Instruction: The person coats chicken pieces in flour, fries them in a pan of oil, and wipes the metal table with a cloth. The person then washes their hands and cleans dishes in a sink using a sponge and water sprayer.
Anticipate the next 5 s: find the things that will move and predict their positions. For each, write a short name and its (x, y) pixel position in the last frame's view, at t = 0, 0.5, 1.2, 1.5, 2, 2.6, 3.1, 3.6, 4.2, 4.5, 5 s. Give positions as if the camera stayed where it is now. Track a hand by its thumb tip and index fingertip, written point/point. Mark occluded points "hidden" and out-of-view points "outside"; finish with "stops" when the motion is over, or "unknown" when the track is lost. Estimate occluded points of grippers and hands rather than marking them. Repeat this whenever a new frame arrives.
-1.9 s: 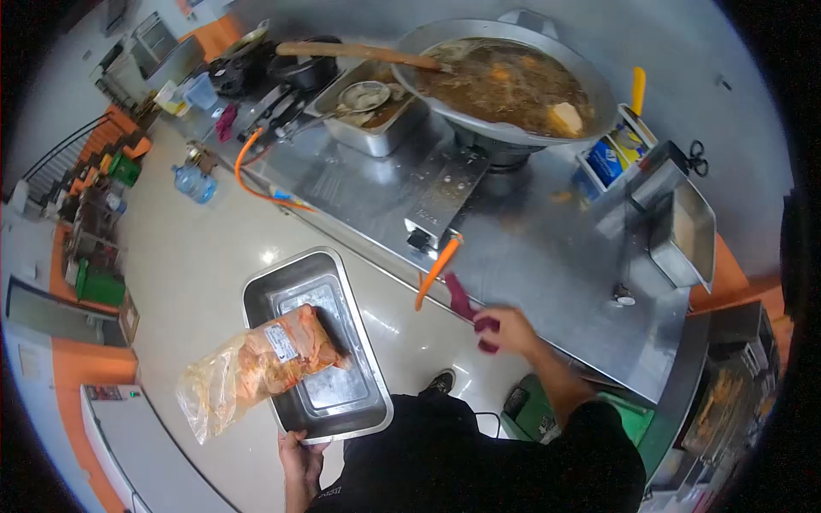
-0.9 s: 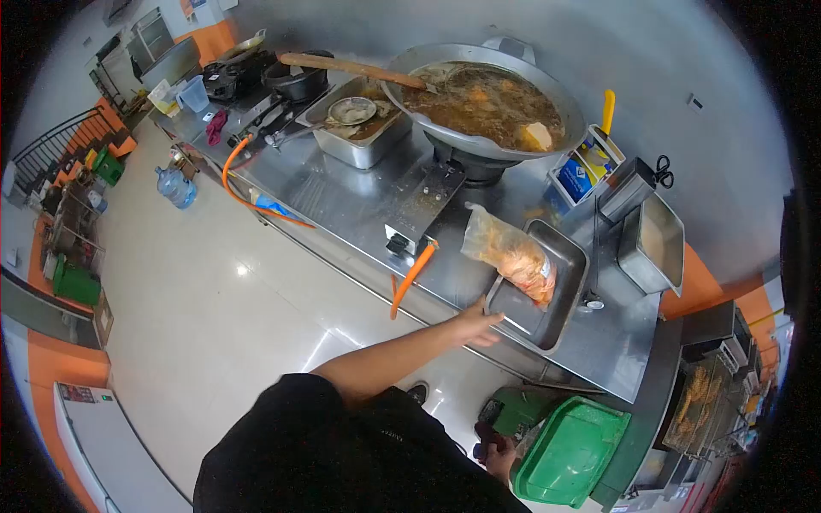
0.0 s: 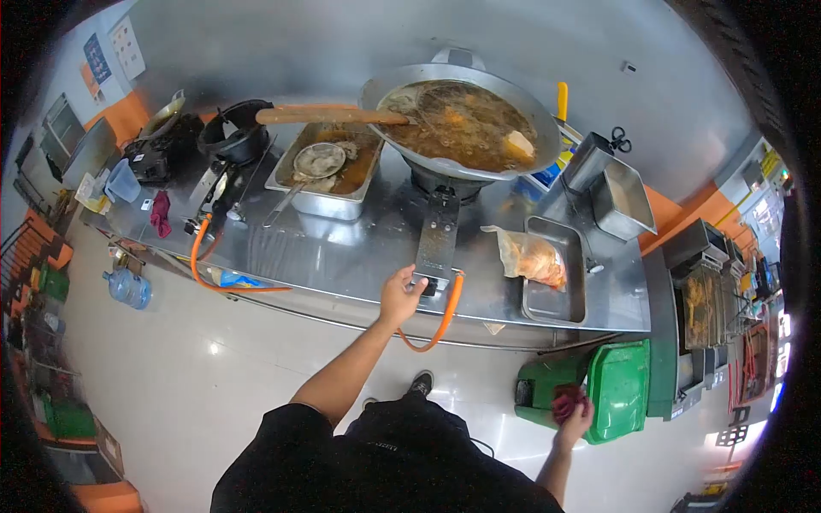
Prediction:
maroon cloth: (568, 403) (612, 306) (605, 305) stops
wire skimmer with wooden handle: (364, 115) (364, 115) (365, 113) (359, 99) (353, 101) (345, 104) (341, 114) (352, 122) (353, 124) (355, 124) (341, 118)
fried chicken piece: (453, 118) (453, 118) (446, 113) (440, 98) (425, 92) (417, 90) (416, 100) (429, 107) (437, 113) stops
left hand: (425, 280)/(412, 267) (431, 282)/(421, 266) (261, 88)/(266, 102) (252, 78)/(255, 94) (256, 85)/(256, 101) (248, 84)/(251, 99) (237, 102)/(243, 114) (254, 103)/(261, 114) (258, 96)/(261, 105) (263, 94)/(264, 100) (225, 161)/(222, 153)
right hand: (581, 404)/(584, 395) (629, 297)/(634, 299) (557, 396)/(565, 399) (557, 406)/(564, 409) (555, 413)/(560, 415) (547, 414)/(552, 417) (509, 418)/(519, 418) (510, 414)/(520, 412) (505, 415)/(515, 414) (503, 414)/(512, 412) (498, 416)/(508, 411)

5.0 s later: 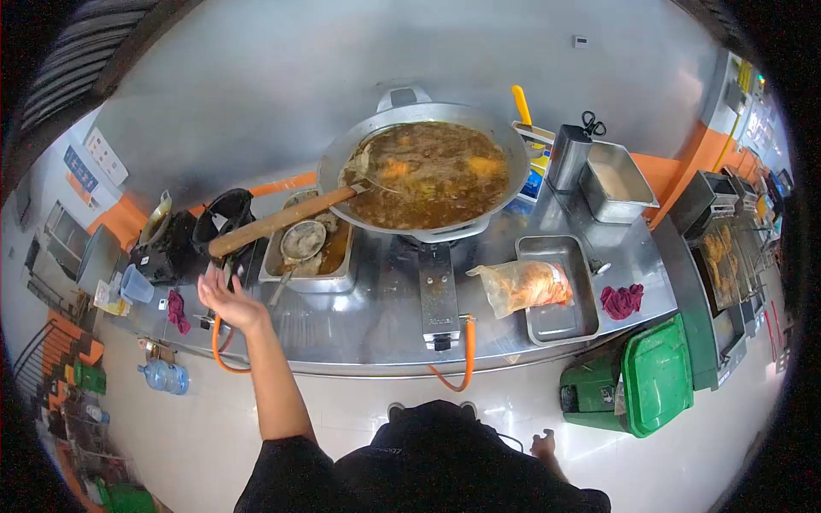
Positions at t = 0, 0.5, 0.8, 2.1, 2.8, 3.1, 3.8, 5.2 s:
left hand: (205, 286)/(202, 276) (349, 457)/(343, 447) (333, 507)/(329, 502) outside (137, 490)/(141, 493) (126, 483)/(129, 485) (72, 456)/(73, 457) unknown
right hand: (535, 437)/(545, 430) (511, 419)/(506, 407) (399, 439)/(388, 426) (151, 442)/(152, 441) (108, 418)/(109, 416) (86, 419)/(86, 418) (70, 409)/(71, 409) (79, 468)/(82, 470)

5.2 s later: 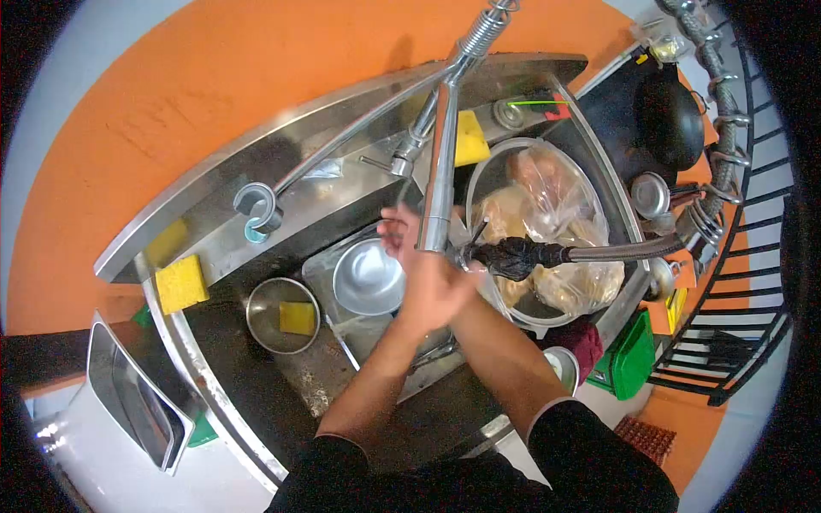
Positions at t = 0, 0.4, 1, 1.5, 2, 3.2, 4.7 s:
black sink sprayer head: (507, 258) (481, 302) (437, 260) (463, 288) (432, 295) (430, 312) (488, 266)
yellow-green sponge: (539, 390) (539, 390) (539, 390) (539, 390) (539, 390) (539, 390) (422, 429)
left hand: (469, 261)/(445, 210) (482, 321)/(469, 296) (465, 292)/(431, 285) (478, 313)/(455, 302) (473, 329)/(445, 319) (462, 345)/(434, 331) (456, 464)/(471, 455)
right hand: (410, 209)/(389, 215) (397, 254)/(383, 255) (405, 268)/(392, 267) (415, 269)/(401, 263) (424, 304)/(398, 293) (452, 328)/(438, 322) (379, 339)/(384, 323)

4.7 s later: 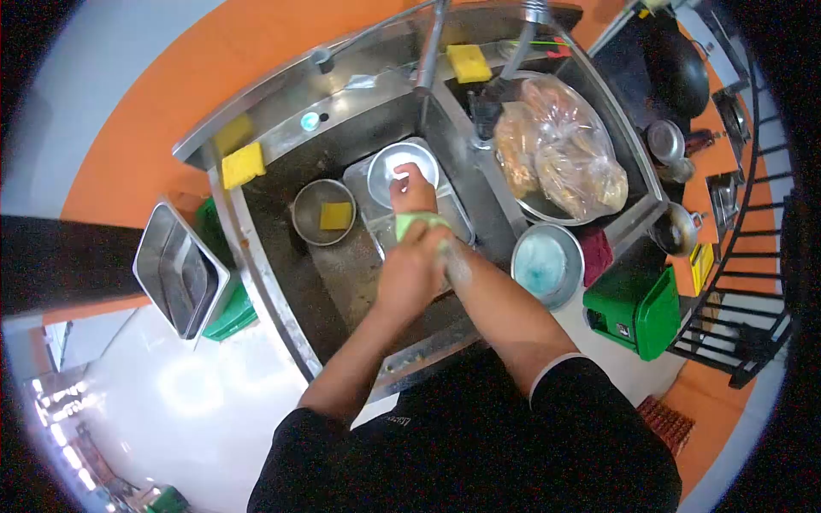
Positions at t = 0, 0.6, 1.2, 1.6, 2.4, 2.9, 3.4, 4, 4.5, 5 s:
yellow-green sponge: (418, 228) (419, 238) (487, 251) (541, 258) (533, 248) (501, 286) (360, 202) (352, 220) (362, 211) (356, 214)
steel saucepan with black handle: (402, 176) (402, 176) (402, 176) (402, 176) (402, 176) (388, 182) (373, 205) (372, 213) (367, 214) (365, 211)
left hand: (446, 266)/(456, 246) (433, 270)/(437, 250) (228, 295)/(213, 287) (198, 308)/(196, 302) (408, 232)/(398, 227) (414, 226)/(414, 230) (356, 274)/(362, 270) (364, 289)/(369, 284) (363, 294)/(364, 281) (364, 292)/(364, 277)
right hand: (395, 181)/(400, 171) (394, 210)/(391, 198) (492, 250)/(479, 241) (539, 257)/(547, 241) (539, 254)/(541, 236) (507, 288)/(507, 266) (375, 217)/(357, 193) (358, 227)/(350, 211) (359, 223)/(350, 210) (357, 218)/(354, 200)

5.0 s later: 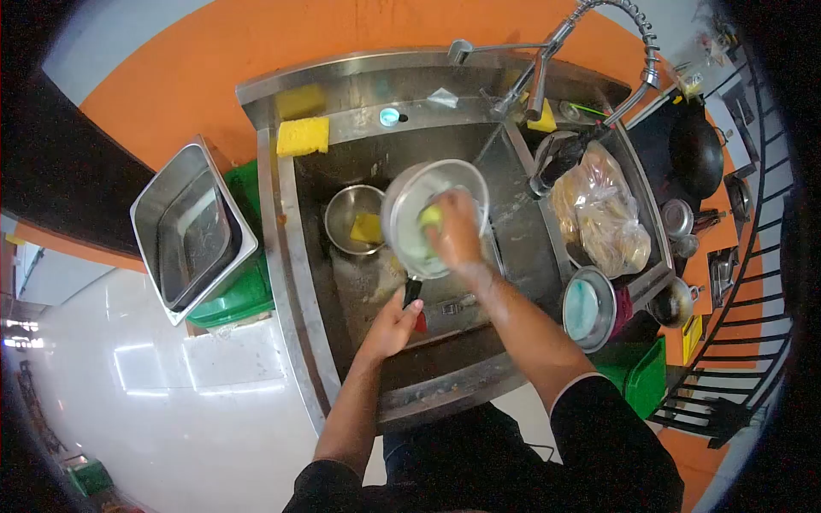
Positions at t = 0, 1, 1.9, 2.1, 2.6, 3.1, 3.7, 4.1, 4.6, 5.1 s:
yellow-green sponge: (430, 218) (408, 230) (421, 220) (426, 194) (416, 230) (408, 208) (402, 211) (405, 193) (551, 267) (583, 307)
steel saucepan with black handle: (436, 218) (440, 219) (432, 212) (430, 213) (434, 211) (410, 204) (411, 207) (410, 208) (423, 221) (436, 238)
left hand: (423, 302)/(420, 288) (429, 306)/(427, 297) (427, 300)/(427, 295) (423, 301)/(423, 295) (420, 297)/(418, 290) (411, 294)/(415, 306) (417, 303)/(417, 308) (419, 305)/(421, 311) (421, 297)/(424, 313) (428, 290)/(418, 305)
right hand: (434, 221)/(438, 201) (416, 226)/(415, 208) (428, 239)/(424, 208) (432, 213)/(428, 188) (421, 246)/(424, 221) (419, 228)/(411, 197) (409, 212)/(410, 187) (413, 210)/(408, 180) (551, 281)/(563, 253) (563, 225)/(561, 217)

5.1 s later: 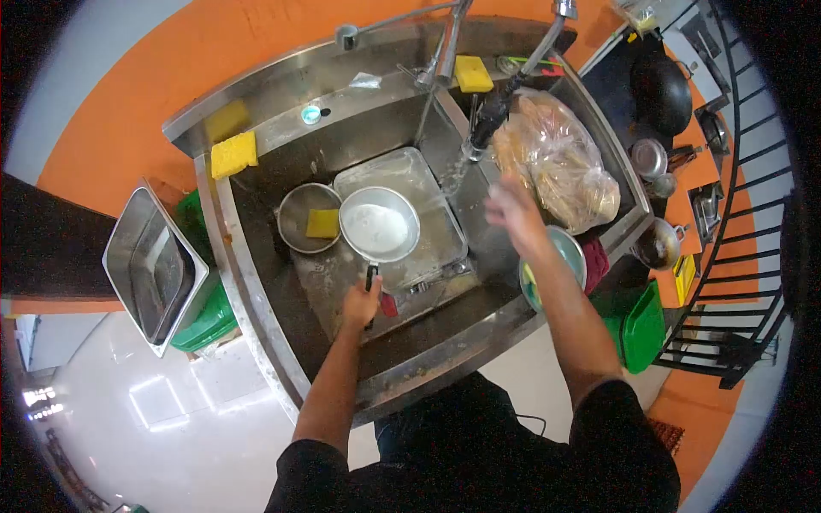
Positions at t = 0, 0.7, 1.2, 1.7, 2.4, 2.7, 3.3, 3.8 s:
black sink sprayer head: (488, 122) (466, 154) (457, 166) (462, 146) (460, 129) (476, 132) (462, 161) (473, 149)
steel saucepan with black handle: (378, 224) (375, 226) (375, 226) (375, 226) (384, 204) (371, 189) (378, 170) (386, 174)
left hand: (380, 278)/(375, 293) (458, 183)/(436, 157) (477, 186)/(453, 165) (383, 227)/(366, 220) (381, 258)/(385, 275) (390, 248)/(395, 252) (381, 230)/(373, 222) (380, 231)/(367, 225)
right hand: (499, 190)/(500, 181) (425, 170)/(426, 182) (411, 172)/(406, 175) (431, 145)/(425, 143) (426, 103)/(432, 113) (455, 97)/(451, 112) (445, 121)/(443, 131) (453, 112)/(450, 132)

